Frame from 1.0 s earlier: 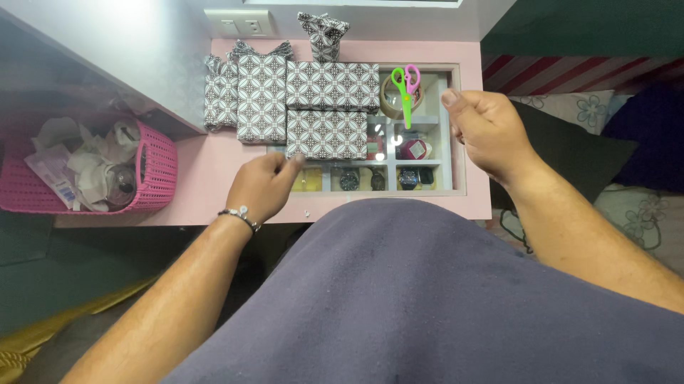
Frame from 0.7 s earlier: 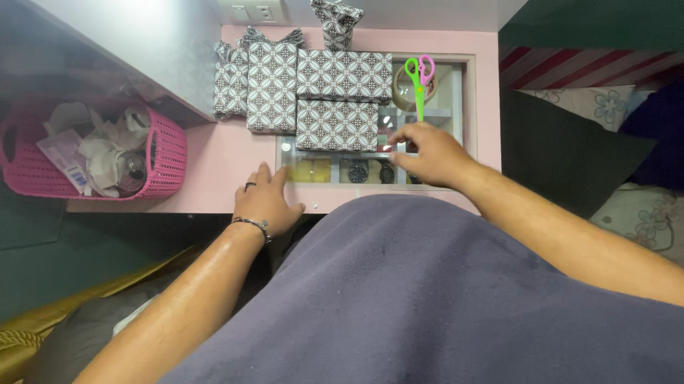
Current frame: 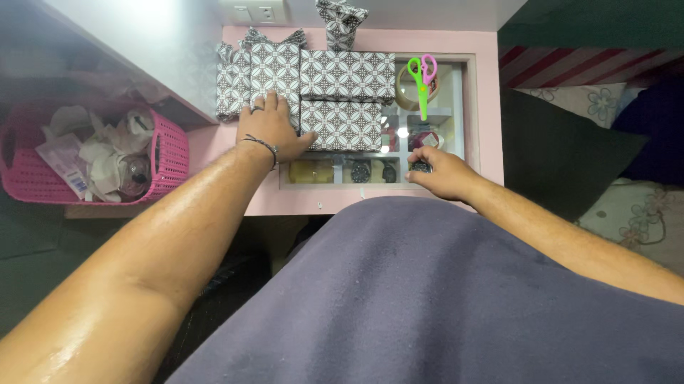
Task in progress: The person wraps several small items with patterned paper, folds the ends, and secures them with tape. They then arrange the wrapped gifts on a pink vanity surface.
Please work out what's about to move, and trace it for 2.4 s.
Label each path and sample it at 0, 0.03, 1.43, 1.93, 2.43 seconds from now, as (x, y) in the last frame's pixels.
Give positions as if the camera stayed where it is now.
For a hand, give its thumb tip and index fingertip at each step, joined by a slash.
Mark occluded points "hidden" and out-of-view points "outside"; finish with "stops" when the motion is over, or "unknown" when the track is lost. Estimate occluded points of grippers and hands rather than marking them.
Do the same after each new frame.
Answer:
left hand: (315, 135)/(281, 96) (313, 133)/(282, 97) (319, 184)/(301, 136) (306, 212)/(290, 162) (306, 215)/(289, 163)
right hand: (406, 176)/(411, 159) (408, 177)/(413, 161) (419, 178)/(419, 175) unknown

